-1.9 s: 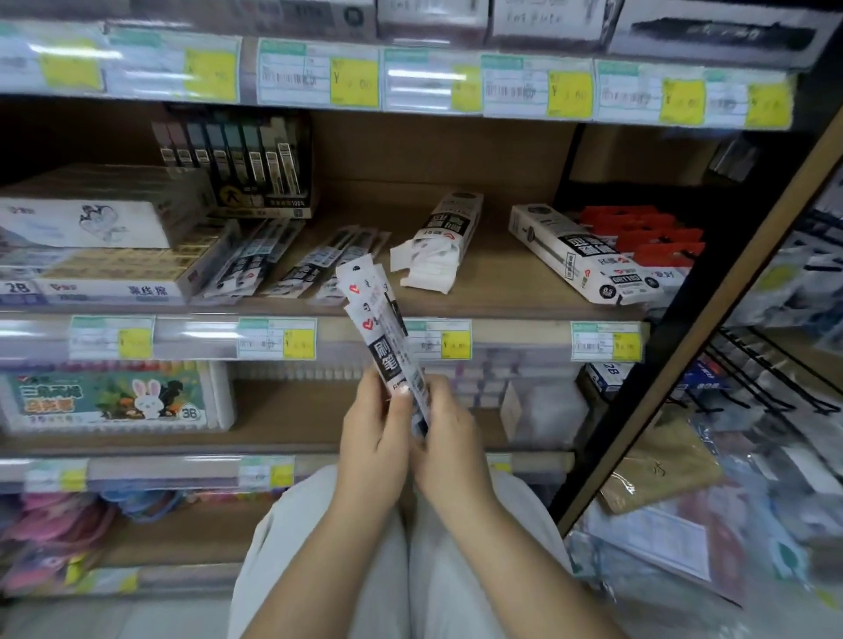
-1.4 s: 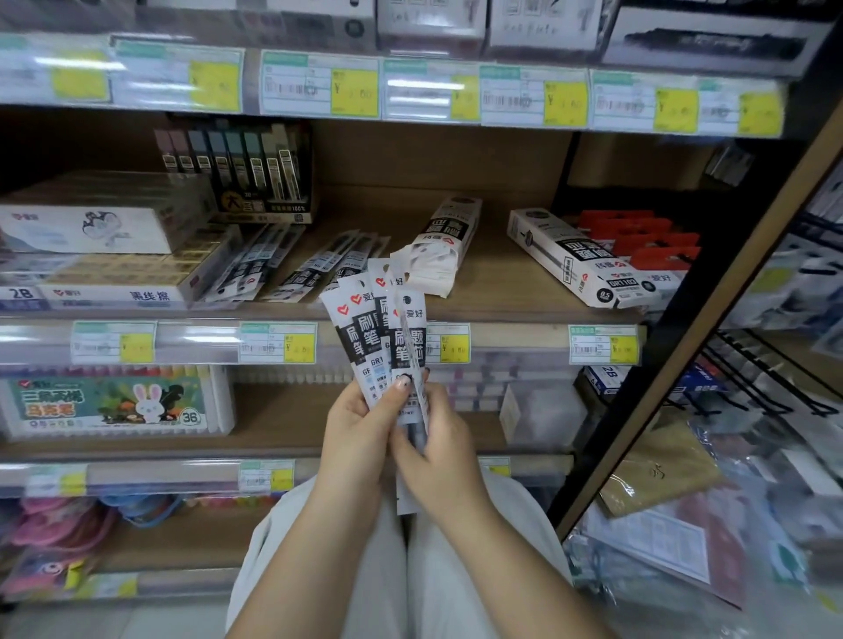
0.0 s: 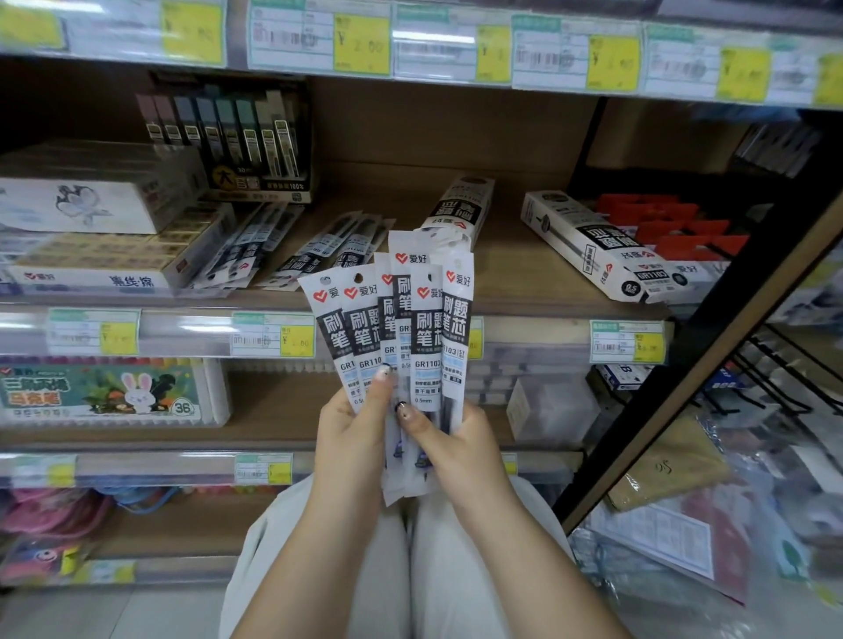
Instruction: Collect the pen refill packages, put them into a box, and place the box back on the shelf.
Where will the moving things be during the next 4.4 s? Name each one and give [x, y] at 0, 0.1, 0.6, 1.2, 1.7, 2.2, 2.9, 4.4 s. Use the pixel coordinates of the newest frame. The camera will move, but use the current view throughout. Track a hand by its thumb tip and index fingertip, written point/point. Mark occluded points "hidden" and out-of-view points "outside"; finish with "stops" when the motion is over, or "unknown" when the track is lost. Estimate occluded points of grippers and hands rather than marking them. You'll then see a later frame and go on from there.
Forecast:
first bunch of pen refill packages: [399, 362] [402, 362] [403, 364] [398, 366] [397, 367] [396, 368] [392, 351] [430, 285]
left hand: [388, 368]/[411, 355] [366, 363]/[409, 351] [384, 387]/[410, 353] [390, 390]/[413, 362] [400, 387]/[414, 364] [412, 389]/[411, 364] [403, 365]/[412, 346] [441, 299]/[450, 288]
right hand: [399, 403]/[397, 385] [400, 403]/[398, 382] [402, 405]/[401, 380] [398, 408]/[397, 381] [396, 406]/[394, 386] [396, 406]/[395, 385] [404, 394]/[400, 380] [400, 268]/[389, 257]

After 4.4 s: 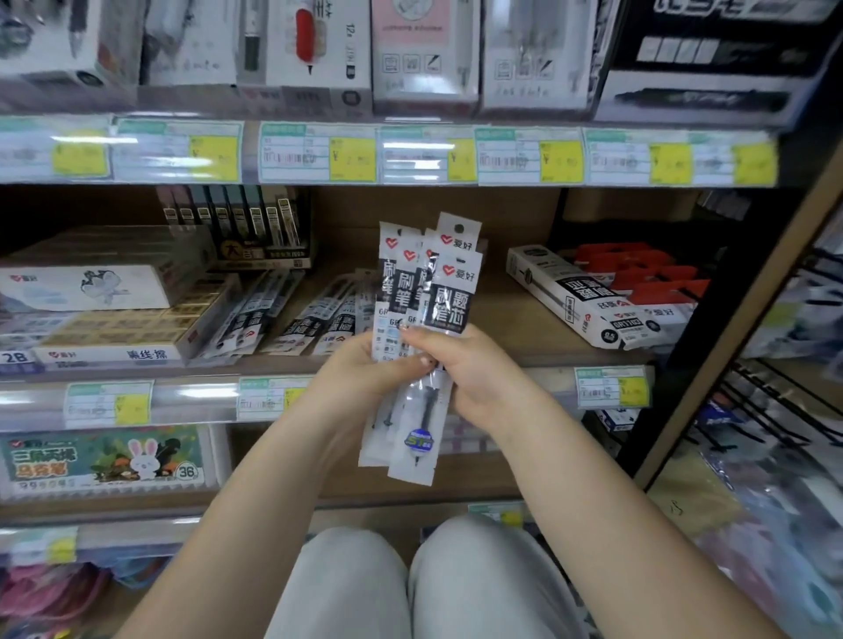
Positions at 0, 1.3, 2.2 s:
first bunch of pen refill packages: [421, 345] [779, 281] [824, 288]
white and black GR1103 refill box: [577, 296] [578, 287] [576, 278]
left hand: [432, 358]/[440, 347] [589, 342]/[607, 296] [588, 287]/[593, 288]
right hand: [393, 330]/[383, 321] [708, 282]/[728, 268] [747, 284]/[768, 273]

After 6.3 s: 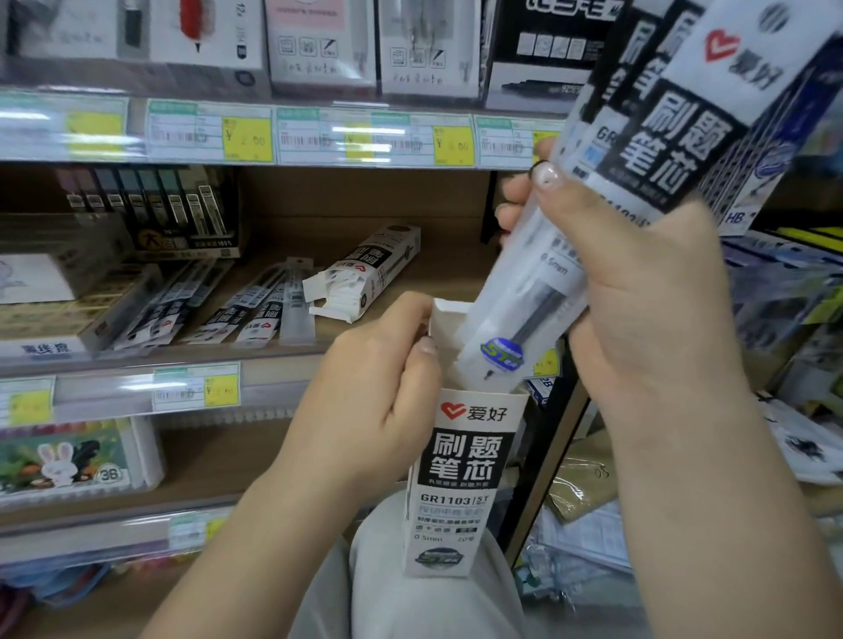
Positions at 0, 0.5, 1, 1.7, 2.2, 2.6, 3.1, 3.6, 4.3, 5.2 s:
first bunch of pen refill packages: hidden [520, 223] [528, 236] [510, 269] [468, 284] [447, 322] [455, 355] [459, 322] hidden hidden
white and black GR1103 refill box: [458, 455] [459, 467] [457, 459] [452, 455] [447, 449] [447, 447] [450, 447] [454, 404] [458, 282] [454, 283]
second bunch of pen refill packages: [171, 303] [171, 303] [171, 303] [171, 303] [171, 303] [171, 303] [171, 303] [171, 303] hidden [177, 284]
left hand: [428, 334]/[444, 341] [431, 335]/[440, 366] [419, 330]/[431, 349] [406, 323]/[432, 332] [396, 316]/[426, 321] [400, 314]/[433, 315] [405, 314]/[433, 333] [410, 295]/[440, 267] [247, 284]/[227, 290] [198, 308]/[186, 309]

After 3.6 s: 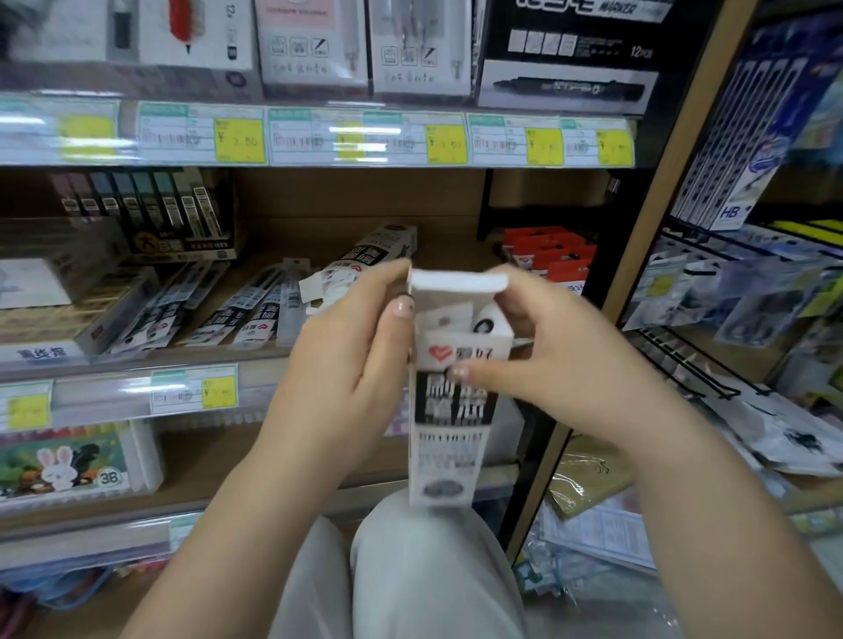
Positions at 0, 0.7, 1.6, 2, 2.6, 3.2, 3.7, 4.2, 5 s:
white and black GR1103 refill box: [450, 402] [454, 281] [451, 282] [448, 281] stops
second bunch of pen refill packages: [169, 306] hidden [174, 287] [188, 275] [284, 273] [363, 459] [363, 414] [345, 385] [331, 380]
left hand: [405, 294]/[435, 266] [244, 285]/[224, 292] [196, 310]/[183, 311] [177, 301]/[177, 296] [193, 315]/[222, 269] [339, 416]/[364, 392] [327, 397]/[333, 338] [333, 378]/[349, 359] [328, 380]/[342, 366]
right hand: [442, 370]/[442, 299] [463, 320]/[455, 277] [469, 320]/[443, 263] [472, 320]/[441, 263] [461, 308]/[442, 250] [358, 449]/[345, 442] [360, 455]/[348, 420] [341, 420]/[335, 387] [329, 406]/[312, 394]

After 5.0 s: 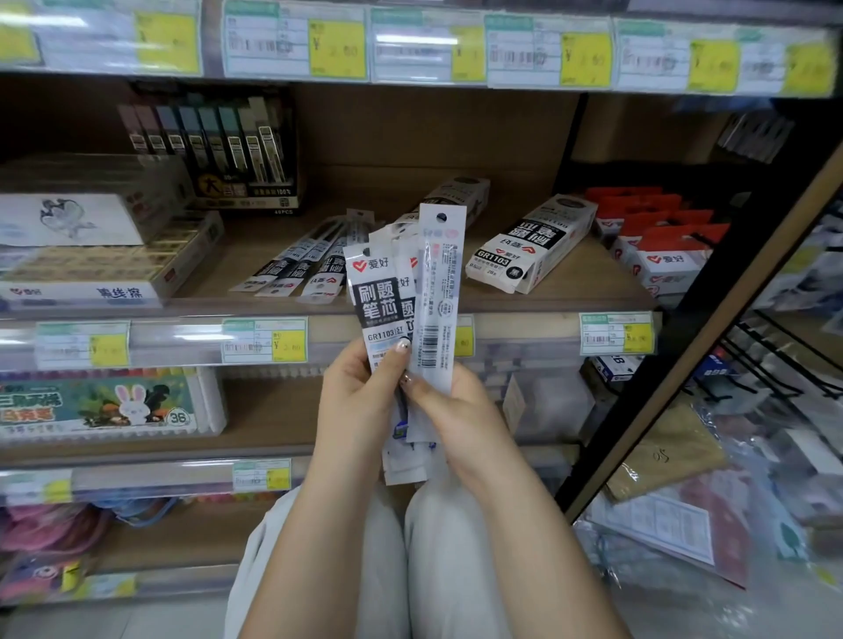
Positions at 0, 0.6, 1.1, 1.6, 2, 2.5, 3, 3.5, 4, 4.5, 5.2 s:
second bunch of pen refill packages: [408, 343] [404, 349] [388, 367] [383, 363] [367, 373] [372, 361] [395, 342] [411, 345] [416, 349] stops
left hand: [400, 342]/[416, 328] [401, 352]/[404, 340] [390, 353]/[399, 347] [392, 356]/[394, 354] [376, 366]/[374, 356] [375, 344]/[372, 330] [389, 323]/[397, 309] [385, 320]/[412, 329] [410, 333]/[425, 322] [400, 326]/[440, 322] [416, 324]/[437, 317]
right hand: [399, 370]/[385, 357] [399, 372]/[383, 354] [468, 360]/[451, 341] [459, 397]/[452, 328] [448, 381]/[445, 402] [421, 377]/[414, 386] [414, 383]/[400, 371] [413, 384]/[417, 405] [412, 387]/[407, 368] [423, 380]/[422, 357] [428, 382]/[418, 360]

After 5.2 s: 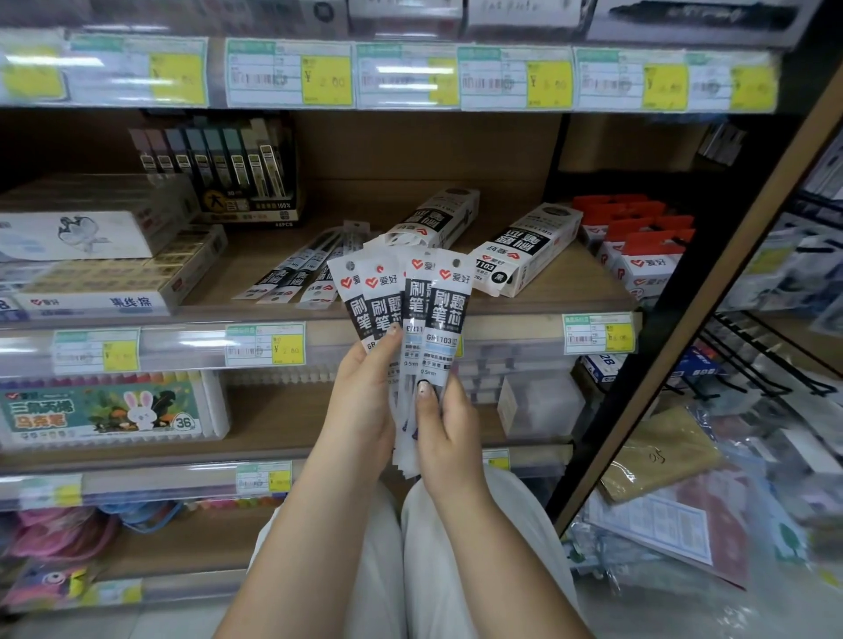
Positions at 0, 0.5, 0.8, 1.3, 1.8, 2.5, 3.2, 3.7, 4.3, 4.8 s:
white and black GR1103 refill box: [523, 248] [523, 248] [523, 248] [523, 248] [523, 248] [523, 248] [523, 248] [538, 245] [548, 243] [555, 211]
second bunch of pen refill packages: [408, 349] [406, 348] [401, 351] [405, 348] [407, 346] [470, 371] [599, 306] [632, 301] [643, 316] [604, 307]
left hand: [407, 326]/[426, 320] [409, 330]/[420, 320] [416, 330]/[421, 320] [439, 350]/[432, 327] [441, 343]/[440, 330] [484, 408]/[514, 379] [461, 285]/[464, 276] [510, 293]/[485, 237] [518, 276]/[515, 252] [509, 191]/[502, 206]
right hand: [419, 381]/[410, 360] [421, 381]/[410, 364] [416, 382]/[411, 377] [407, 383]/[407, 356] [440, 367]/[430, 343] [442, 354]/[451, 338] [564, 273]/[567, 279] [595, 265]/[593, 265] [605, 275]/[612, 268] [569, 278]/[570, 277]

